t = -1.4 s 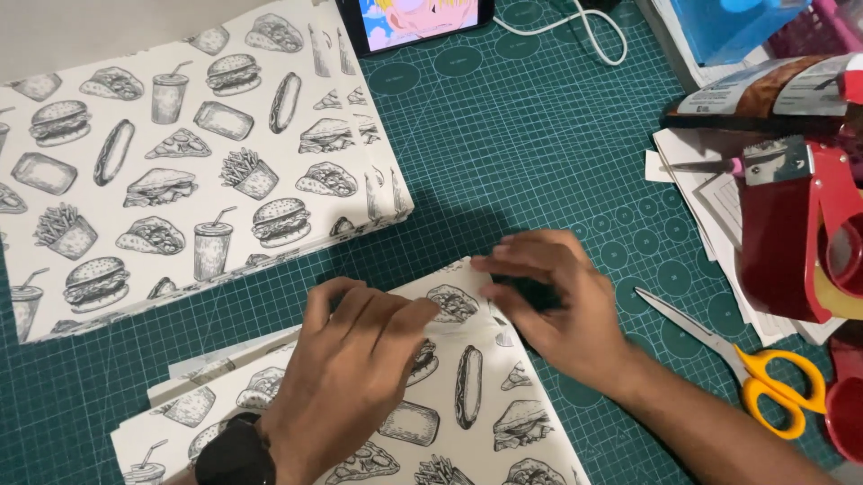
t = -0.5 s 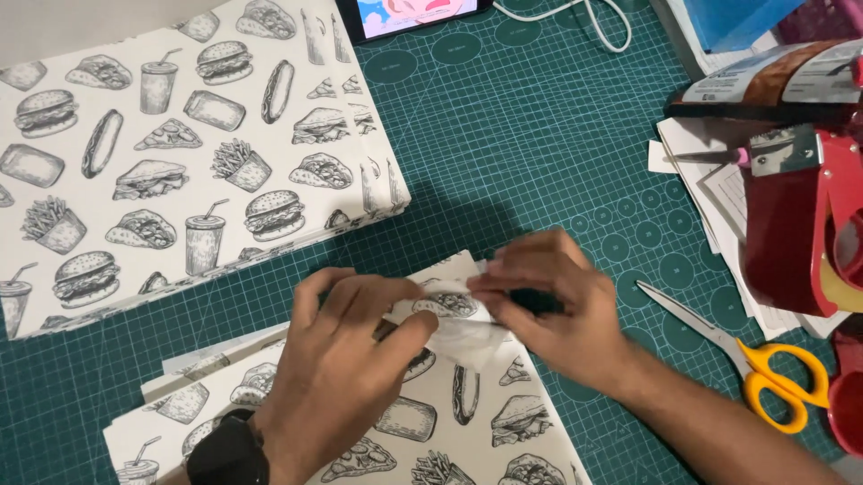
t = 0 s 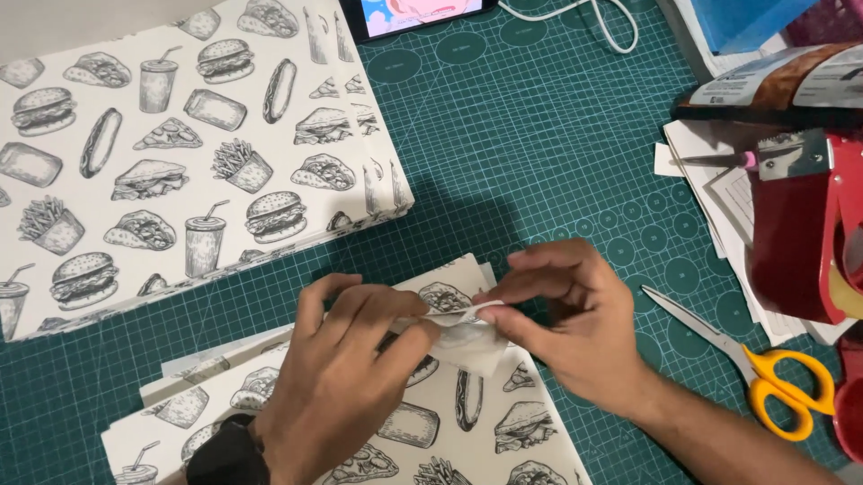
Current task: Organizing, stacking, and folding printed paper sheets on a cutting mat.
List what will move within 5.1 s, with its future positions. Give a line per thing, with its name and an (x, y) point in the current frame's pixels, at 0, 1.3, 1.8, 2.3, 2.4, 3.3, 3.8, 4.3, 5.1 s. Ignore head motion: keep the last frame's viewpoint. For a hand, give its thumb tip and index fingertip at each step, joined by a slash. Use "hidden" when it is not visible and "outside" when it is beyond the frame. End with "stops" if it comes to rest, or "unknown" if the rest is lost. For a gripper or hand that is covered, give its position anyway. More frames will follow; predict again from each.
left hand: (423, 332)/(425, 329) (419, 326)/(433, 335) (401, 321)/(429, 335) (430, 342)/(432, 319) (431, 340)/(431, 322) (418, 335)/(432, 332) (418, 342)/(429, 326) (411, 323)/(431, 343) (415, 330)/(424, 343)
right hand: (486, 317)/(514, 265) (480, 302)/(495, 259) (485, 298)/(499, 252) (486, 323)/(502, 298) (485, 337)/(502, 310) (496, 307)/(504, 293) (483, 308)/(492, 280) (479, 298)/(483, 249) (478, 303)/(487, 261)

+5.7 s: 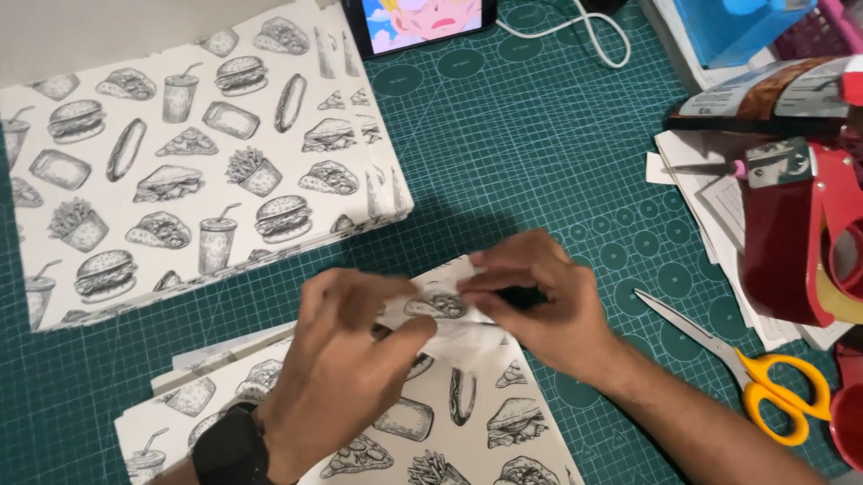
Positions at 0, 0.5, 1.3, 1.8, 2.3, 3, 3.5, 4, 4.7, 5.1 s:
left hand: (410, 327)/(423, 329) (408, 329)/(421, 330) (415, 323)/(427, 328) (411, 334)/(425, 323) (399, 318)/(418, 341) (406, 318)/(417, 343) (415, 324)/(424, 332) (409, 322)/(422, 327) (413, 322)/(421, 337) (423, 341)/(423, 335)
right hand: (471, 301)/(479, 269) (471, 297)/(477, 266) (489, 297)/(492, 266) (470, 317)/(482, 286) (471, 297)/(475, 259) (471, 298)/(475, 264) (475, 292)/(480, 258) (485, 300)/(485, 275) (474, 293)/(477, 257) (472, 327)/(479, 303)

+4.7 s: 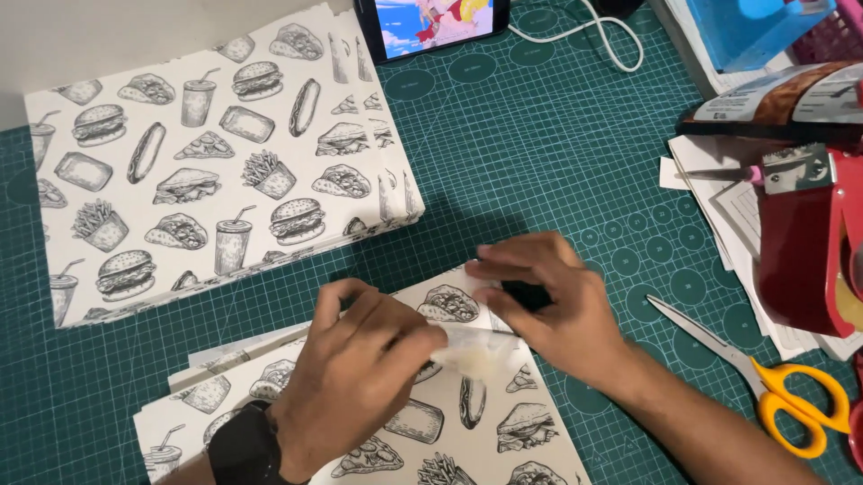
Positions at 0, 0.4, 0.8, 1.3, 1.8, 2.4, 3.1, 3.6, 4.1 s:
left hand: (425, 324)/(433, 339) (434, 343)/(434, 338) (423, 329)/(434, 341) (421, 328)/(438, 337) (427, 330)/(438, 335) (422, 340)/(442, 333) (414, 329)/(438, 335) (430, 346)/(431, 334) (404, 335)/(432, 342)
right hand: (486, 297)/(489, 261) (484, 330)/(491, 307) (482, 302)/(485, 268) (485, 303)/(488, 269) (493, 308)/(498, 287) (486, 332)/(498, 312) (496, 317)/(509, 291) (483, 324)/(500, 285) (482, 305)/(490, 264)

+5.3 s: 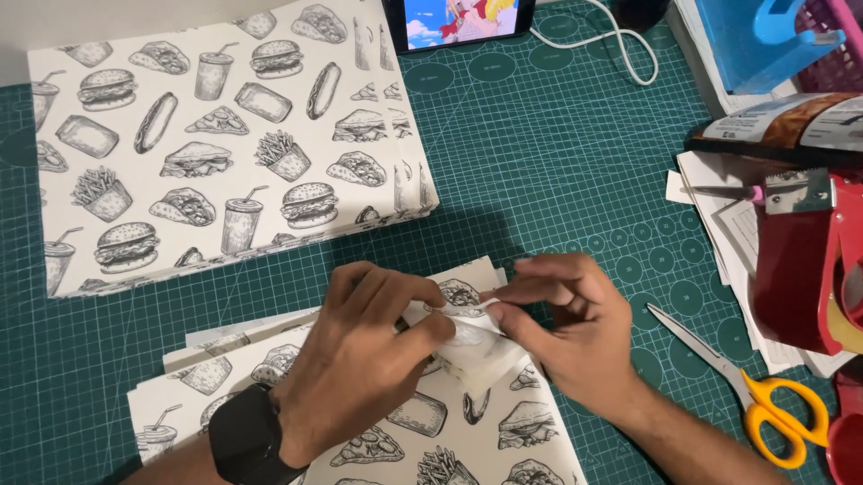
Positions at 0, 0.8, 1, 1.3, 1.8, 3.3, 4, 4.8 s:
right hand: (490, 314)/(518, 272) (492, 306)/(509, 274) (498, 317)/(514, 292) (493, 295)/(504, 259) (500, 316)/(522, 294) (510, 308)/(523, 286) (510, 296)/(516, 272) (498, 292)/(504, 259)

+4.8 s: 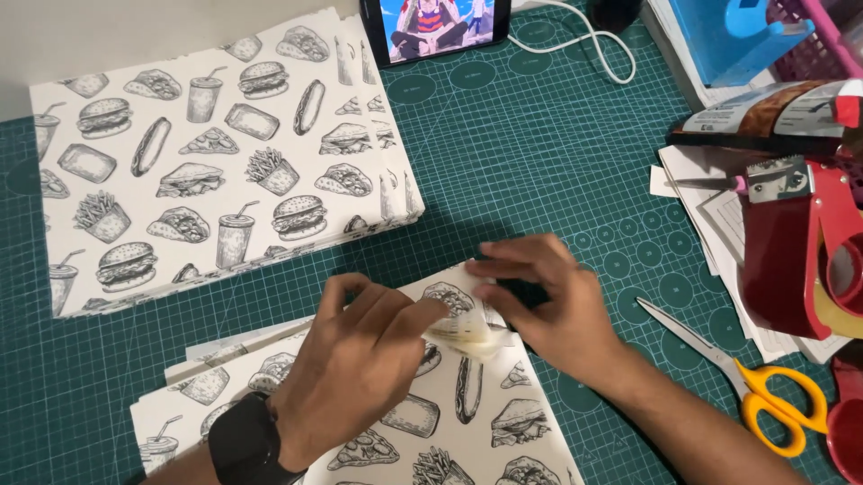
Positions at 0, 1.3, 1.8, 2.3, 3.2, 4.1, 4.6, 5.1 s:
right hand: (484, 291)/(488, 259) (484, 287)/(487, 255) (486, 311)/(494, 286) (477, 301)/(482, 269) (490, 292)/(493, 264) (474, 299)/(481, 267) (473, 295)/(480, 257) (489, 287)/(488, 265)

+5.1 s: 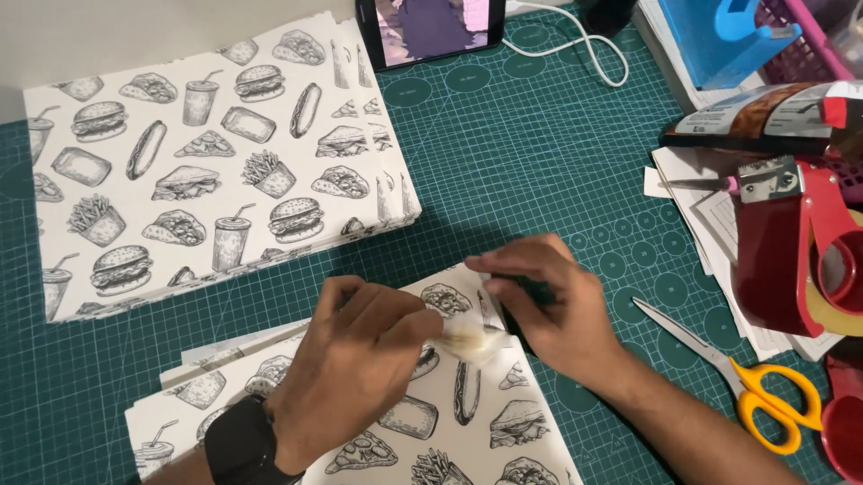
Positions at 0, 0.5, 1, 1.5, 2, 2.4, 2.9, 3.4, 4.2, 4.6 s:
left hand: (408, 325)/(429, 330) (410, 323)/(428, 324) (410, 328)/(430, 321) (408, 323)/(431, 333) (413, 324)/(430, 325) (411, 329)/(424, 324) (408, 330)/(432, 321) (405, 331)/(432, 321) (406, 333)/(427, 324) (403, 320)/(435, 313)
right hand: (488, 288)/(488, 266) (492, 296)/(492, 275) (480, 311)/(488, 283) (473, 302)/(483, 261) (476, 297)/(484, 256) (490, 298)/(497, 261) (484, 311)/(515, 246) (473, 296)/(493, 237) (487, 290)/(495, 238) (481, 293)/(496, 238)

